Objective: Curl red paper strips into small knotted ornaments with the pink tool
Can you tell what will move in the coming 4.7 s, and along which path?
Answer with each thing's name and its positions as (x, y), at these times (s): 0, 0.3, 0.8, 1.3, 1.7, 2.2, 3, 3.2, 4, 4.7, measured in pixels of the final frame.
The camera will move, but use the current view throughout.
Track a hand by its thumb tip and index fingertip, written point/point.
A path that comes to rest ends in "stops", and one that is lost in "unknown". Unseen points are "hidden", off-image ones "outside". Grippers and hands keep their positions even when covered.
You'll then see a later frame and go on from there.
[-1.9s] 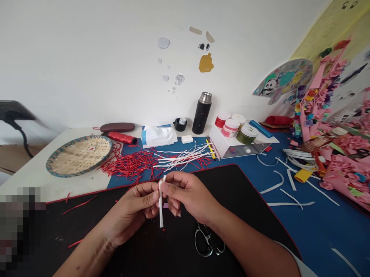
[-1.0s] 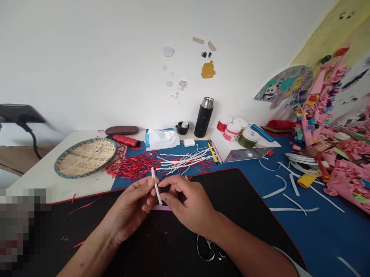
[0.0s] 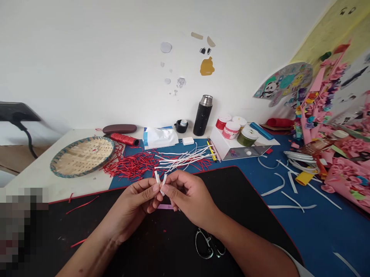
left hand: (163, 186)/(161, 191) (164, 187)/(161, 194) (165, 188)/(162, 197) (166, 189)/(165, 200) (167, 189)/(165, 195) (168, 188)/(166, 192) (164, 184)/(161, 185) (164, 183)/(161, 184) (166, 184)/(163, 182) (162, 182)/(160, 181)
right hand: (157, 188)/(164, 188) (157, 188)/(165, 188) (156, 189)/(164, 185) (157, 189)/(162, 186) (160, 185)/(163, 185) stops

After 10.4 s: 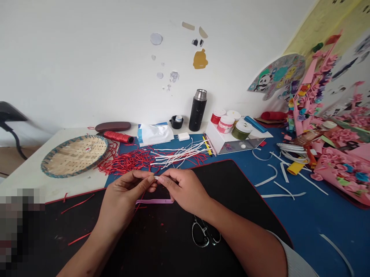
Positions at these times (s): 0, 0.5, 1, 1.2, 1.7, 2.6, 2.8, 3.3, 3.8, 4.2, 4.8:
left hand: (156, 177)/(152, 176) (156, 176)/(153, 174) (159, 179)/(157, 173) (157, 177)/(156, 174) (158, 177)/(155, 177) (159, 178)/(156, 178) (161, 179)/(157, 179) (160, 179)/(156, 181) (160, 182)/(161, 179) (157, 178)/(157, 177) (159, 181)/(160, 179)

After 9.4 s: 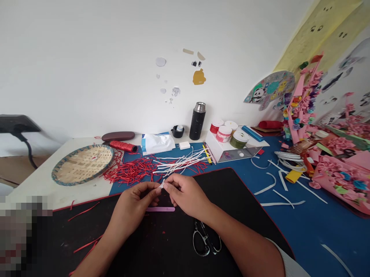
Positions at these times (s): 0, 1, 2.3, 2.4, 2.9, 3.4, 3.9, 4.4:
right hand: (163, 185)/(163, 190) (163, 184)/(162, 182) (167, 179)/(166, 182) (165, 181)/(165, 183) (163, 185)/(164, 185) stops

